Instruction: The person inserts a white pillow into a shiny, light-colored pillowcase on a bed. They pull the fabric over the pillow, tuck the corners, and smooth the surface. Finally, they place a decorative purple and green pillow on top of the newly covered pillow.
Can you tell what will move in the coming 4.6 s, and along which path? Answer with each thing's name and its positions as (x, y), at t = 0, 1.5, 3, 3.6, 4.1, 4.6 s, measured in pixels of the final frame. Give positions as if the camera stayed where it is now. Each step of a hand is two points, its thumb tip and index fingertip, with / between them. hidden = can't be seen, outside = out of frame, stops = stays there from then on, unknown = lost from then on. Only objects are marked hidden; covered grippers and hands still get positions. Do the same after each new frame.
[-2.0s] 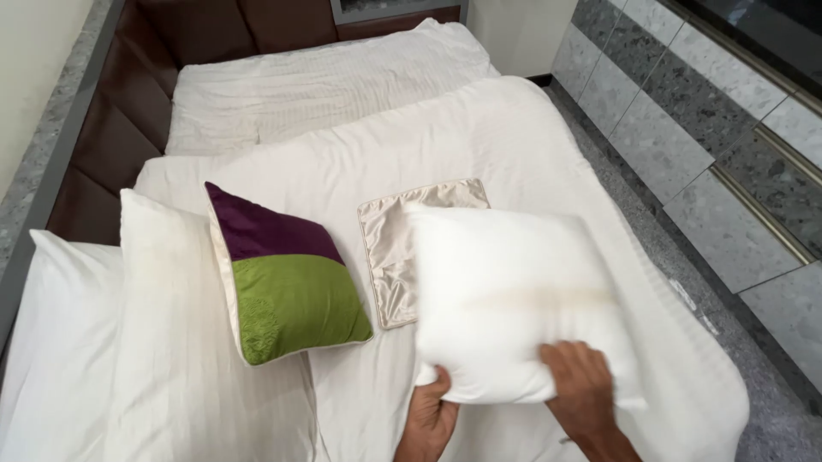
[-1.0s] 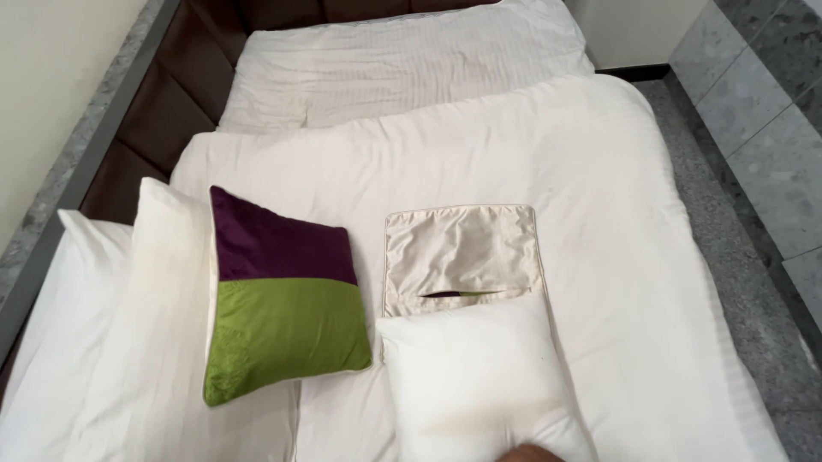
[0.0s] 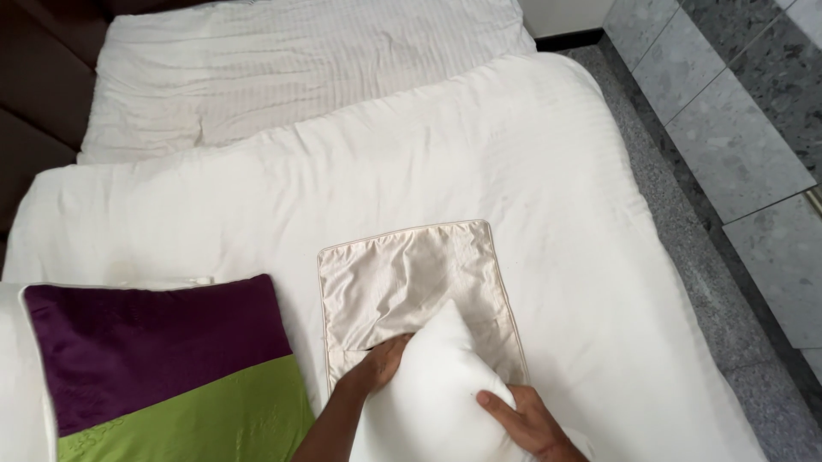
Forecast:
white pillow insert: (443, 400) (469, 379) (472, 367) (477, 369) (480, 367) (471, 369)
shiny cream satin pillowcase: (414, 293) (426, 288) (430, 279) (432, 286) (441, 283) (426, 296)
left hand: (406, 337)/(409, 335) (364, 352)/(347, 345) (361, 352)/(364, 337) (363, 361)/(371, 347) (392, 377)/(388, 383) (371, 415)/(358, 391)
right hand: (485, 388)/(486, 403) (391, 398)/(390, 364) (392, 373)/(389, 345) (422, 360)/(407, 340) (433, 342)/(413, 318) (400, 362)/(410, 342)

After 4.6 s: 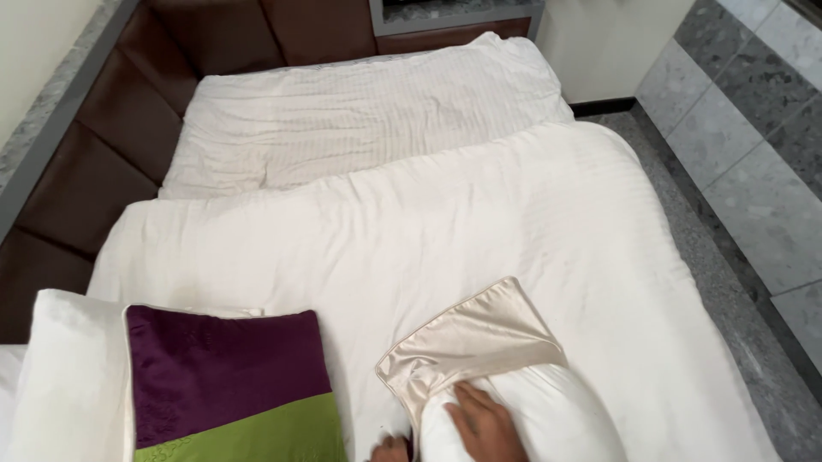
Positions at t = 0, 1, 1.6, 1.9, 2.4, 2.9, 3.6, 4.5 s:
white pillow insert: (520, 424) outside outside outside outside outside outside outside
shiny cream satin pillowcase: (473, 344) (473, 366) (497, 405) (469, 365) (488, 382) (470, 402) (467, 407) (509, 371)
left hand: outside/(401, 436) (523, 419)/(535, 402) outside/(528, 447) outside/(381, 435) (408, 438)/(412, 442) outside outside (430, 419)/(439, 387)
right hand: (448, 408)/(457, 389) (531, 429)/(547, 445) outside/(578, 439) outside outside/(448, 453) outside/(471, 440) outside (562, 403)/(575, 419)

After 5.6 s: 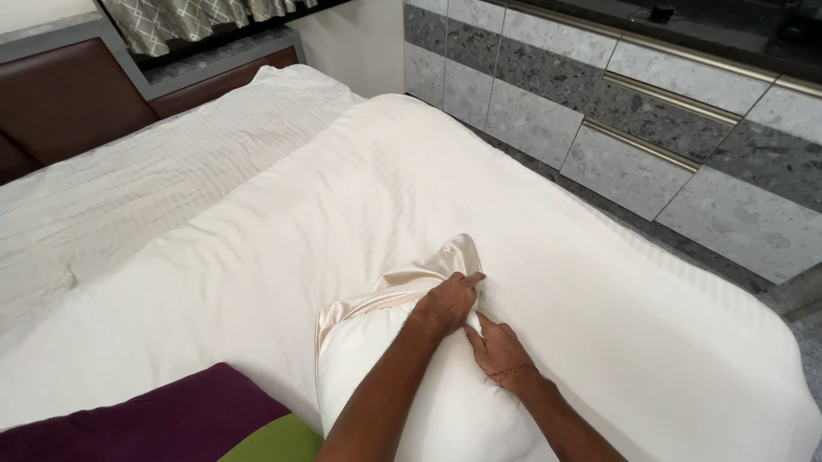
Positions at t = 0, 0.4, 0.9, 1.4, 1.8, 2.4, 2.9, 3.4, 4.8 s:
white pillow insert: (424, 391) (419, 384) (438, 375) (451, 374) (488, 361) (496, 366) (500, 368) (496, 365) (496, 347)
shiny cream satin pillowcase: (408, 285) (398, 285) (412, 278) (428, 273) (422, 272) (420, 278) (420, 279) (421, 276) (405, 276)
left hand: (463, 303)/(472, 290) (459, 283)/(460, 277) (448, 297)/(468, 284) (366, 315)/(356, 314) (369, 320)/(370, 319) (369, 340)/(356, 328) (374, 331)/(352, 320) (369, 327)/(351, 308) (369, 343)/(371, 322)
right hand: (468, 327)/(470, 317) (456, 324)/(470, 329) (479, 313)/(483, 294) (493, 308)/(512, 305) (363, 373)/(379, 334) (388, 359)/(395, 342) (404, 326)/(406, 325) (403, 325)/(404, 323) (390, 349)/(387, 321)

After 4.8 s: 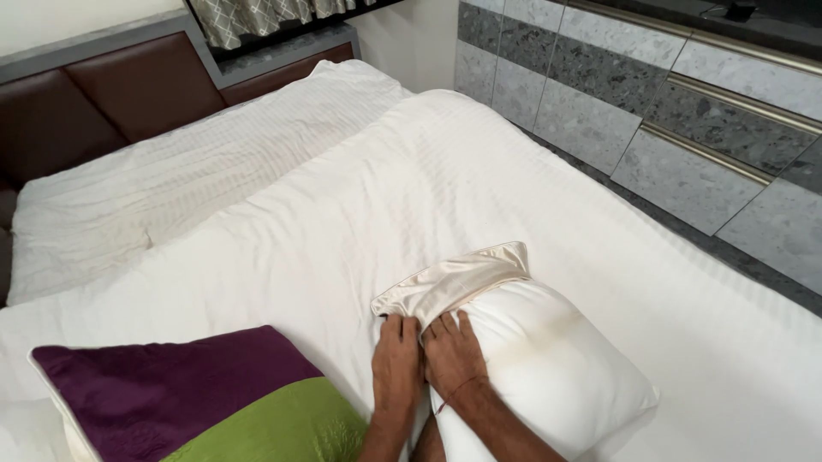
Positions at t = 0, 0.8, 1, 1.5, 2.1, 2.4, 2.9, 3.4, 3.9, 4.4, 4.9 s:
white pillow insert: (539, 366) (511, 376) (502, 372) (507, 377) (500, 384) (514, 379) (532, 374) (538, 369) (512, 357) (472, 252) (466, 245)
shiny cream satin pillowcase: (450, 282) (498, 249) (500, 241) (550, 218) (522, 235) (507, 283) (433, 369) (450, 350) (453, 342) (388, 316) (435, 258)
left hand: (408, 345)/(412, 325) (429, 326)/(443, 304) (462, 302)/(462, 290) (520, 300)/(519, 293) (467, 315)/(475, 301) (390, 345)/(378, 338) (393, 348)/(392, 353) (404, 363)/(389, 351) (401, 365)/(405, 361) (420, 332)/(403, 291) (421, 311)/(403, 316)
right hand: (428, 354)/(428, 326) (522, 310)/(558, 314) (516, 315)/(552, 308) (521, 320)/(544, 315) (526, 321)/(559, 311) (531, 319)/(541, 292) (424, 373)/(436, 328) (433, 347)/(438, 333) (560, 362)/(539, 369) (480, 249)/(468, 272) (474, 241)/(464, 271)

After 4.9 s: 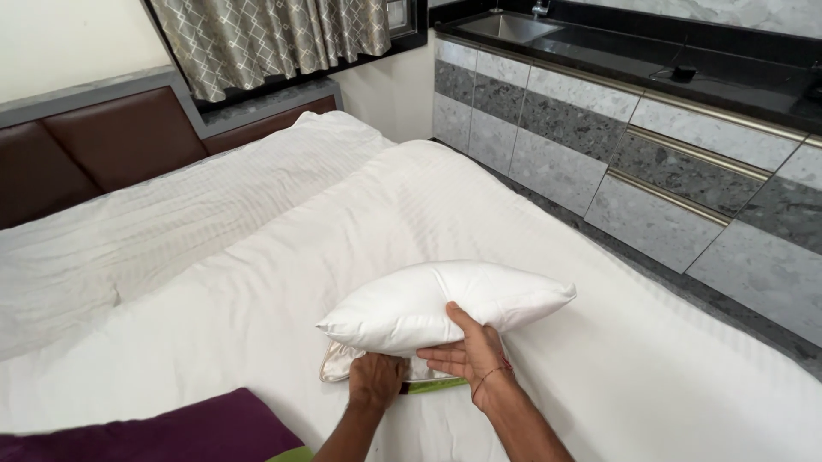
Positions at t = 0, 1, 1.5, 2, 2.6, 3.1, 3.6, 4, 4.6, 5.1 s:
white pillow insert: (443, 303) (404, 336) (428, 361) (461, 396) (439, 399) (438, 402) (445, 418) (457, 423) (512, 430) (509, 424)
shiny cream satin pillowcase: (398, 366) (507, 358) (526, 306) (526, 306) (484, 317) (475, 313) (451, 320) (442, 322) (457, 336) (467, 340)
left hand: (403, 366)/(385, 371) (477, 413)/(457, 377) unknown
right hand: (450, 300)/(443, 327) (389, 355)/(398, 363) unknown

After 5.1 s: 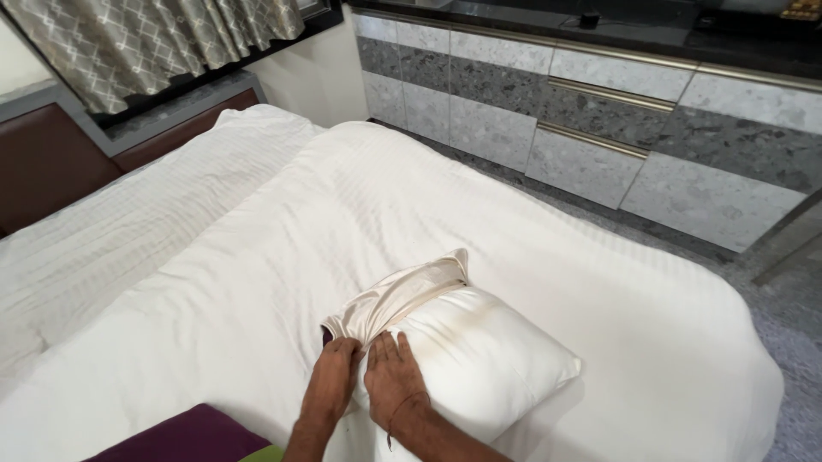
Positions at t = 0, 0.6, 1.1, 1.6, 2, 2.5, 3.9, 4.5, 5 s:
white pillow insert: (465, 366) (468, 365) (463, 363) (463, 350) (458, 353) (457, 359) (433, 357) (433, 357) (447, 347)
shiny cream satin pillowcase: (398, 295) (400, 297) (387, 294) (364, 300) (363, 298) (365, 301) (357, 294) (378, 283) (367, 278)
left hand: (357, 353)/(357, 350) (352, 374)/(339, 360) (342, 374)/(347, 368) (352, 381)/(360, 383) (344, 375)/(353, 380) (336, 364)/(323, 359) (402, 314)/(408, 295) (388, 329)/(391, 307) (390, 314)/(392, 295)
right hand: (380, 390)/(377, 345) (379, 377)/(379, 334) (362, 388)/(374, 328) (376, 350)/(373, 319) (355, 361)/(366, 327) (377, 334)/(381, 332) (437, 287)/(436, 284) (469, 282)/(483, 277) (460, 289)/(483, 289)

